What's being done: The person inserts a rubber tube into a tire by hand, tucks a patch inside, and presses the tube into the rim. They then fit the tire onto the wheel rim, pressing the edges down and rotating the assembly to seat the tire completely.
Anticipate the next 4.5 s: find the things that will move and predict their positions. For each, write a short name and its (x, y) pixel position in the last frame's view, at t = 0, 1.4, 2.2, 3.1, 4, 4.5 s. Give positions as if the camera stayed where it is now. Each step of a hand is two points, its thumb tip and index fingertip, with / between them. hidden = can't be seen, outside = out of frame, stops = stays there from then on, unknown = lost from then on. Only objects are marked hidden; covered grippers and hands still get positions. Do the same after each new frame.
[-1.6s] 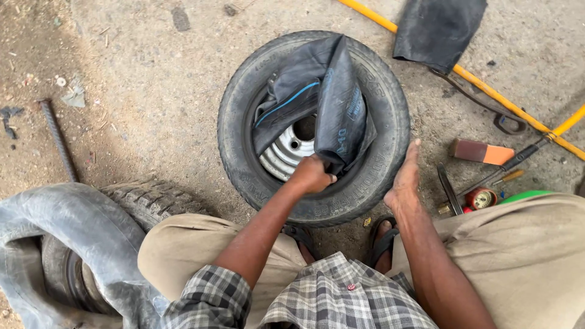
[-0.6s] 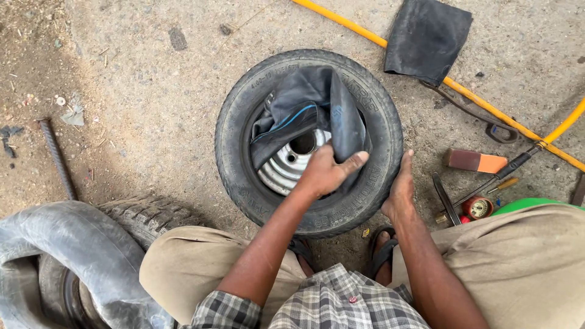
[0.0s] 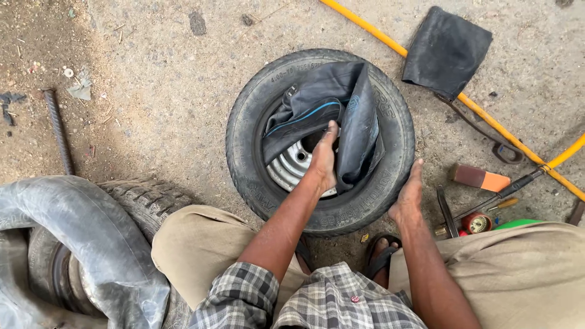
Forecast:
black inner tube with blue stripe: (331, 107) (314, 111) (318, 107) (327, 103) (316, 109) (318, 109)
small black tire on silver rim: (320, 143) (309, 150) stops
left hand: (334, 121)/(349, 127) (294, 118)/(293, 111) (334, 150)/(327, 146) (339, 166)/(345, 144) (354, 176)/(351, 160) (359, 176)/(345, 158)
right hand: (422, 161)/(397, 157) (368, 158)/(365, 126) (368, 151)/(374, 116) (362, 161)/(374, 125) (349, 161)/(362, 146) (408, 145)/(424, 137)

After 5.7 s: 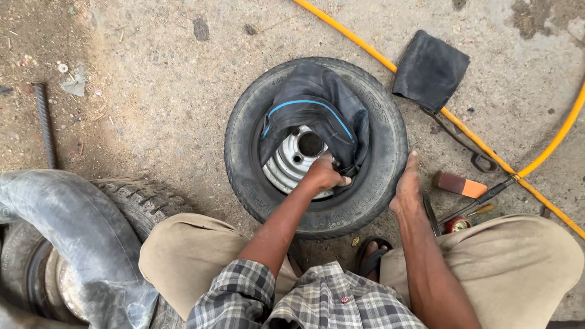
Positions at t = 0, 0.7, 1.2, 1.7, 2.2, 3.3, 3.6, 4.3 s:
black inner tube with blue stripe: (316, 105) (316, 100) (313, 98) (316, 108) (312, 105) (306, 114) stops
left hand: (350, 181)/(340, 154) (347, 179)/(338, 166) (351, 170)/(349, 168) (358, 164)/(341, 173) (353, 139)/(342, 138) (353, 137)/(340, 138) (347, 132)/(343, 127) (356, 133)/(349, 127)

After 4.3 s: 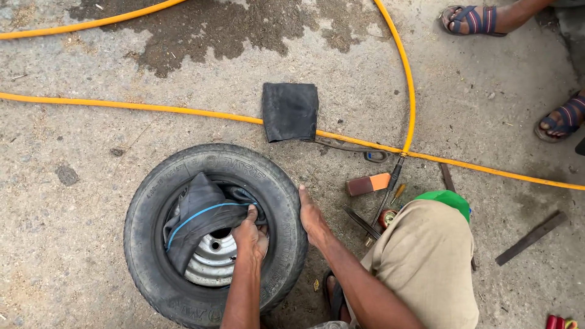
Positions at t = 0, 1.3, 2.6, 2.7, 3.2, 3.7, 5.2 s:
left hand: (253, 208)/(247, 204) (237, 192)/(252, 188) (170, 203)/(179, 198) (132, 207)/(141, 201) (121, 203)/(123, 196) (118, 203)/(119, 197) (29, 222)/(45, 194)
right hand: (304, 189)/(285, 200) (302, 190)/(284, 202) (261, 201)/(275, 178) (257, 212)/(267, 184) (260, 211)/(265, 183) (260, 211)/(265, 182) (273, 206)/(279, 179)

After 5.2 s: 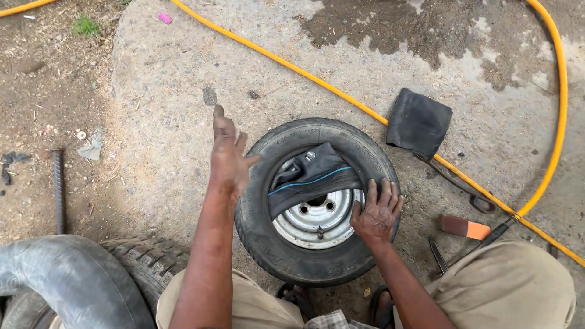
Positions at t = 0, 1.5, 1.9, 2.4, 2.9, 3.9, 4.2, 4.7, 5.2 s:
black inner tube with blue stripe: (311, 180) (311, 180) (311, 180) (311, 180) (311, 180) (311, 180) (311, 180) (295, 200) (305, 192)
black rubber patch: (419, 123) (419, 123) (406, 124) (404, 111) (464, 83) (317, 177) (310, 182) (333, 135) (334, 124)
left hand: (219, 120)/(215, 108) (287, 171)/(271, 145) (283, 180)/(270, 150) (271, 181)/(267, 155) (276, 185)/(266, 157) (281, 183)/(277, 156) (280, 183)/(280, 162) (270, 173)/(258, 164) (301, 207)/(279, 167)
right hand: (357, 202)/(374, 181) (487, 177)/(499, 149) (412, 171)/(413, 143) (426, 124)/(424, 117) (453, 109)/(449, 99) (342, 166)/(335, 128) (321, 167)/(322, 152) (357, 124)/(363, 119) (361, 112)/(364, 98)

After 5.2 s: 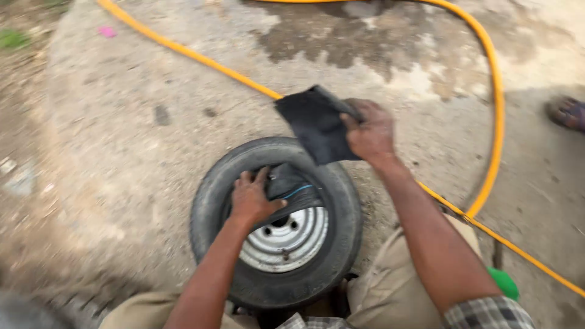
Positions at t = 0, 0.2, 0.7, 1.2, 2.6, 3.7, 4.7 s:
black inner tube with blue stripe: (290, 190) (286, 190) (295, 194) (299, 191) (290, 208) (260, 214) (264, 216)
black rubber patch: (318, 124) (315, 124) (319, 119) (276, 138) (281, 191) (271, 193) (273, 193)
left hand: (286, 205)/(264, 167) (285, 203)/(267, 168) (286, 204)/(269, 172) (287, 200)/(270, 170) (269, 197)/(270, 192) (243, 197)/(238, 189) (291, 200)/(282, 191)
right hand: (344, 114)/(347, 100) (336, 120)/(339, 105) (345, 116)/(349, 104) (314, 160)/(296, 140) (299, 207)/(293, 176) (297, 197)/(293, 176) (294, 199)/(287, 171)

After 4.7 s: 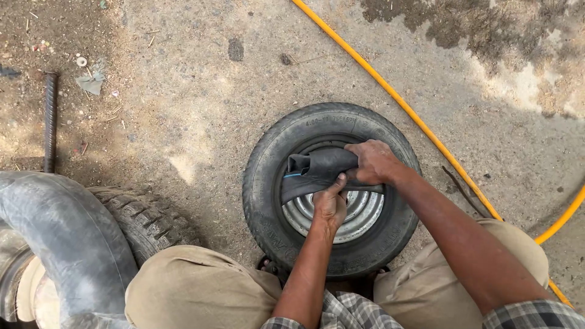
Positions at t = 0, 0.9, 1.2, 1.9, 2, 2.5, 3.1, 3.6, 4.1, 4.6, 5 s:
black inner tube with blue stripe: (306, 185) (309, 185) (310, 186) (308, 184) (309, 185) (305, 187) (307, 187) (304, 185) (303, 177) (293, 181) (300, 187)
black rubber patch: (331, 165) (335, 164) (333, 164) (333, 164) (333, 165) (324, 166) (333, 167) (329, 164) (329, 158) (319, 162) (326, 167)
small black tire on silver rim: (333, 190) (333, 190) (333, 190) (333, 190) (333, 190) (333, 190) (328, 199) (329, 192) (333, 191) (325, 190) (326, 204)
left hand: (344, 177)/(334, 165) (341, 177)/(329, 170) (339, 175)/(330, 172) (352, 181)/(336, 170) (352, 182)/(335, 170) (351, 181)/(332, 171) (348, 178)/(334, 180) (349, 168)/(337, 169) (354, 166)/(334, 163) (350, 168)/(338, 171) (358, 176)/(352, 166)
right hand: (347, 177)/(346, 146) (352, 187)/(351, 145) (349, 180)/(350, 145) (361, 185)/(356, 149) (363, 182)/(359, 150) (352, 174)/(351, 149) (380, 135)/(377, 138) (374, 132)/(387, 126) (372, 135)/(389, 128) (365, 139)/(385, 134) (366, 145)/(381, 137)

